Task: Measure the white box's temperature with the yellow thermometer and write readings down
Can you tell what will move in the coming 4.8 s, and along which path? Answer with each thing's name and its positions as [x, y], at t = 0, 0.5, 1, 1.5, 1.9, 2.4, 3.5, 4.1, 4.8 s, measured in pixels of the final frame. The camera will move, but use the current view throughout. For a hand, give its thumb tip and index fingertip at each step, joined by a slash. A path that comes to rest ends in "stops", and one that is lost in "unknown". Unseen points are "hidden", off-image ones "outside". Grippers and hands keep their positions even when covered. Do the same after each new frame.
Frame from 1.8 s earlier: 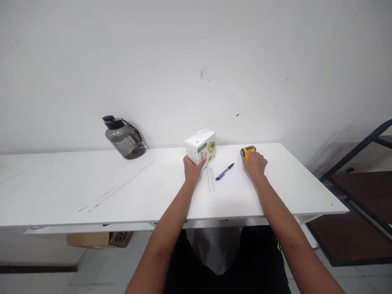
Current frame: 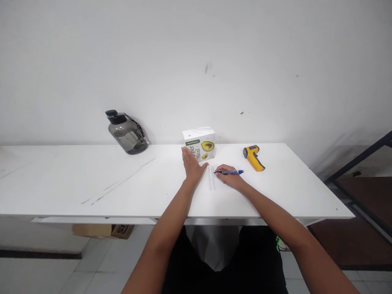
right hand: [216, 173]/[216, 173] [216, 173]/[219, 176] [216, 174]/[218, 176] [216, 175]/[219, 177] [217, 174]/[219, 177] [217, 175]/[219, 177] [218, 174]/[220, 177] [219, 169]/[220, 171] [227, 161]/[230, 156]

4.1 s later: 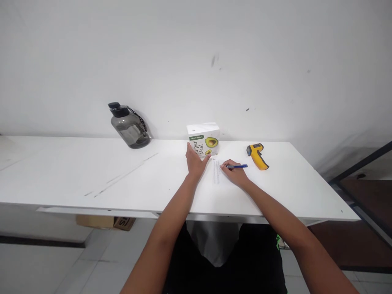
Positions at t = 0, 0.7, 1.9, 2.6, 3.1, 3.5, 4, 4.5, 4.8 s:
white box with avocado picture: [203, 140] [210, 140] [208, 139] [208, 138] [211, 139] [209, 137] [208, 138] [212, 143] [214, 144]
yellow infrared thermometer: [257, 155] [257, 155] [257, 155] [257, 155] [256, 151] [255, 153] [249, 146] [229, 156] [229, 155]
blue pen: [236, 167] [241, 166] [224, 167] [222, 164] stops
left hand: [210, 155]/[187, 141] [208, 154]/[194, 143] [211, 156]/[198, 150] [211, 154]/[198, 148] [212, 155]/[200, 148] [211, 154]/[200, 147] [210, 153]/[200, 147] [212, 153]/[206, 150] [212, 153]/[207, 150]
right hand: [222, 166]/[223, 168] [231, 158]/[234, 153] [231, 163]/[228, 156] [232, 164]/[230, 160] [254, 157]/[260, 153] [251, 159]/[258, 157] [247, 150]/[245, 146] [228, 163]/[229, 164] [229, 162]/[229, 165]

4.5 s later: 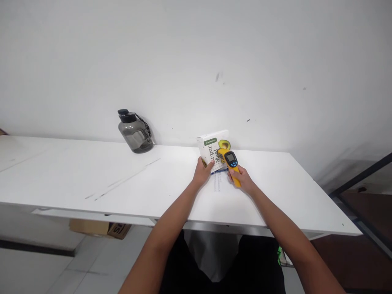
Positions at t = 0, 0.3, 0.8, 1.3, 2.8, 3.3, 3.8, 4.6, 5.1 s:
yellow infrared thermometer: [230, 163] [230, 163] [230, 163] [231, 163] [239, 157] stops
right hand: [229, 170]/[230, 171] [230, 170]/[230, 173] [229, 171]/[229, 171] [229, 170]/[230, 172] [233, 164]/[234, 163] stops

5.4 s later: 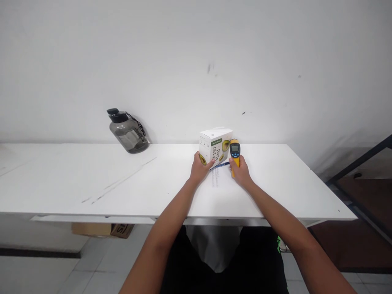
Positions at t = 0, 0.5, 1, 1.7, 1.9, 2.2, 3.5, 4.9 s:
white box with avocado picture: [216, 146] [216, 146] [216, 146] [209, 144] stops
yellow infrared thermometer: [235, 153] [244, 151] [255, 154] [257, 158] stops
blue pen: [221, 165] [221, 165] [221, 165] [218, 166] [219, 168] [223, 166] [232, 170] [231, 170]
right hand: [230, 159]/[231, 157] [242, 157]/[249, 151] [252, 159]/[259, 157] [229, 167]/[226, 165] [228, 168]/[226, 166] [233, 161]/[230, 161] [219, 171]/[221, 177] [220, 171]/[223, 177]

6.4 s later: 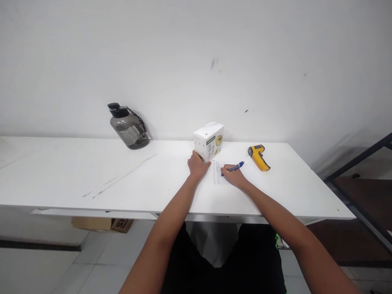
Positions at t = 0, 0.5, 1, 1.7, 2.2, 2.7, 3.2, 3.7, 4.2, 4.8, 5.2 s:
white box with avocado picture: [209, 141] [208, 141] [209, 141] [202, 133] [204, 137] [211, 136] [217, 140] [217, 141] [218, 141] [215, 141] [212, 140]
yellow infrared thermometer: [258, 157] [258, 157] [258, 157] [257, 153] [244, 148] [232, 155] [234, 155] [232, 155] [232, 155] [234, 153] [239, 150]
blue pen: [233, 168] [237, 168] [224, 174] stops
left hand: [209, 162]/[199, 152] [210, 158]/[200, 153] [211, 157]/[199, 152] [206, 151]/[195, 146] [206, 150]/[197, 146] [211, 155]/[201, 146] [212, 157]/[204, 147] [212, 157]/[203, 147] [212, 157]/[204, 147] [210, 156]/[202, 147] [209, 154]/[200, 147]
right hand: [221, 169]/[225, 175] [225, 162]/[226, 165] [237, 160]/[238, 148] [252, 159]/[260, 157] [239, 154]/[240, 154] [227, 164]/[229, 166] [228, 165]/[229, 169] [227, 166]/[227, 170] [227, 166]/[224, 163] [227, 163]/[231, 163] [231, 157]/[234, 155]

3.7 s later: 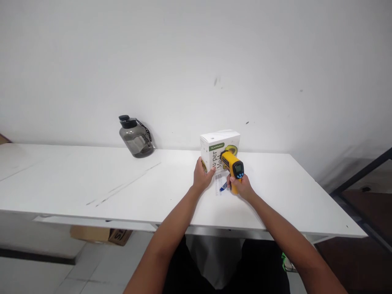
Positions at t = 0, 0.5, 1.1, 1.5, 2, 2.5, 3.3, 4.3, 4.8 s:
white box with avocado picture: [219, 151] [220, 151] [217, 151] [214, 150] [215, 150] [215, 150] [215, 150] [216, 150] [211, 152]
yellow infrared thermometer: [233, 166] [234, 166] [236, 163] [241, 161] [241, 161] [240, 161] [240, 161] [238, 161] [256, 157]
right hand: [229, 176]/[229, 180] [229, 176]/[226, 173] [229, 173]/[233, 173] [233, 167]/[236, 165] [233, 167]/[236, 164] [233, 167]/[236, 165] [233, 167]/[236, 165] [232, 168]/[235, 164] [251, 159]/[258, 160]

